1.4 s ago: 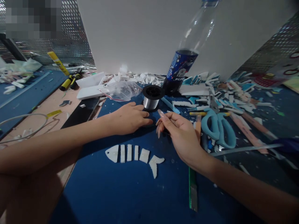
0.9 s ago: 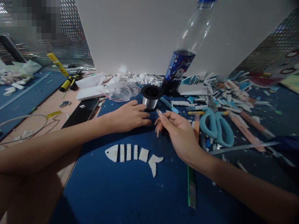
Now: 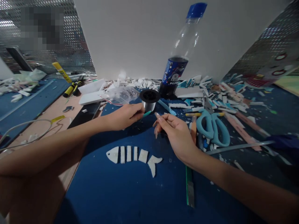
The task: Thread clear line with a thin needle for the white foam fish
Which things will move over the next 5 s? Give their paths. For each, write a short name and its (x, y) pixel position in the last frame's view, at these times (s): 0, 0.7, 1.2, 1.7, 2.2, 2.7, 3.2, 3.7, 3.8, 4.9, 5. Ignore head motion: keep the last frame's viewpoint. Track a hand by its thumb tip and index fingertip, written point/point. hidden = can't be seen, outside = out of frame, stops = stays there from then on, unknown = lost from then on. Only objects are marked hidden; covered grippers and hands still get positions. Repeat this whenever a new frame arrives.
left hand: (143, 115)/(141, 117) (145, 119)/(140, 127) (144, 119)/(141, 126) (145, 119)/(142, 127) (144, 120)/(139, 126) (145, 120)/(140, 126) (144, 120)/(140, 126) (145, 119)/(140, 126) (145, 119)/(141, 126) (141, 120)/(135, 128) (143, 124)/(136, 131)
right hand: (157, 115)/(159, 125) (155, 122)/(156, 131) (155, 123)/(156, 132) (154, 124)/(154, 131) (154, 125)/(154, 133) (153, 126)/(154, 133) (154, 125)/(155, 133) (153, 125)/(153, 132) (152, 125)/(153, 133) (151, 121)/(149, 127) (153, 119)/(149, 126)

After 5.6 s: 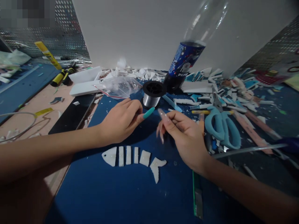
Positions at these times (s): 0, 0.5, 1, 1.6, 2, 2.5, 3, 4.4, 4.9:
thin metal needle: hidden hidden hidden hidden (159, 127) (153, 127) stops
left hand: (145, 114)/(140, 117) (147, 117)/(141, 120) (149, 116)/(144, 116) (150, 116)/(145, 119) (148, 113)/(143, 122) (147, 116)/(143, 125) (150, 118)/(142, 127) stops
right hand: (162, 114)/(164, 128) (172, 110)/(171, 123) (170, 110)/(171, 124) (170, 111)/(170, 124) (170, 113)/(168, 126) (164, 134)/(161, 138) (159, 131)/(159, 138) stops

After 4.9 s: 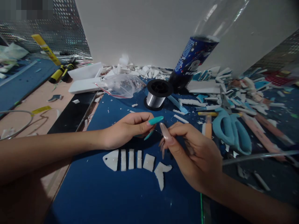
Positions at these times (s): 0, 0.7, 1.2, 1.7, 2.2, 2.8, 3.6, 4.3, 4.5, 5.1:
left hand: (157, 121)/(146, 131) (157, 122)/(146, 131) (157, 122)/(147, 132) (156, 121)/(147, 132) (157, 120)/(147, 131) (157, 121)/(147, 132) (159, 125)/(152, 130) (149, 110)/(141, 117) (145, 136)/(138, 135) (137, 146)/(129, 143)
right hand: (165, 134)/(165, 144) (166, 134)/(165, 145) (165, 132)/(165, 144) (167, 132)/(167, 144) (166, 132)/(166, 144) (165, 133)/(165, 144) (162, 131)/(164, 141) (166, 129)/(166, 140) (167, 126)/(168, 139) (165, 127)/(168, 139)

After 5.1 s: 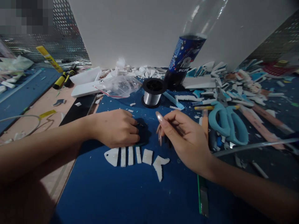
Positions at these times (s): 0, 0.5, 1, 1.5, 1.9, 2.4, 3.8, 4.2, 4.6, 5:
left hand: (136, 142)/(129, 140) (138, 138)/(133, 139) (150, 114)/(143, 125) (150, 118)/(143, 127) (150, 119)/(146, 128) (150, 119)/(148, 129) (151, 121)/(149, 130) (150, 119)/(146, 129) (149, 117)/(146, 129) (148, 120)/(144, 129)
right hand: (159, 121)/(163, 132) (158, 120)/(161, 131) (166, 123)/(163, 134) (162, 125)/(161, 134) (160, 126)/(160, 134) stops

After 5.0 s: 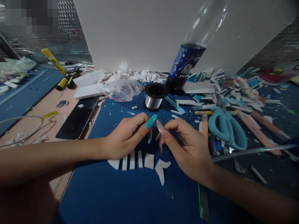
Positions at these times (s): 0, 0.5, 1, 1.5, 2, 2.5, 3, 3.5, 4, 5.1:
left hand: (150, 124)/(146, 133) (154, 128)/(148, 134) (153, 122)/(146, 128) (142, 116)/(138, 120) (140, 126)/(137, 125) (136, 118)/(133, 121) (136, 124)/(136, 124) (142, 114)/(136, 119) (147, 117)/(145, 117) (144, 112)/(136, 123)
right hand: (161, 129)/(163, 138) (158, 127)/(158, 138) (166, 127)/(164, 142) (171, 119)/(168, 136) (173, 117)/(170, 135) (171, 117)/(169, 135) (178, 110)/(173, 127) (177, 109)/(172, 126) (177, 109)/(173, 126) (173, 118)/(169, 136)

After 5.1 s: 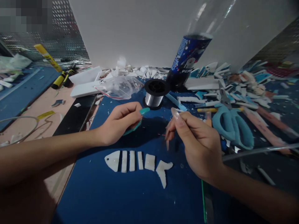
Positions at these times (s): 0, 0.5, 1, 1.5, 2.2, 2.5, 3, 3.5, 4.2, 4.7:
thin metal needle: (162, 135) (160, 135) (154, 128) (154, 130) hidden hidden hidden hidden (160, 137) (160, 136)
left hand: (144, 111)/(135, 123) (145, 117)/(143, 126) (151, 121)/(143, 135) (151, 121)/(144, 136) (153, 127)/(149, 134) (146, 117)/(140, 127) (140, 116)/(135, 126) (147, 120)/(141, 124) (145, 129)/(143, 129) (150, 118)/(143, 127)
right hand: (175, 117)/(170, 137) (172, 121)/(167, 139) (163, 129)/(161, 146) (161, 132)/(160, 147) (159, 129)/(160, 144) (159, 129)/(158, 144) (160, 126)/(156, 145) (162, 124)/(163, 138) (169, 114)/(168, 129) (172, 114)/(168, 130)

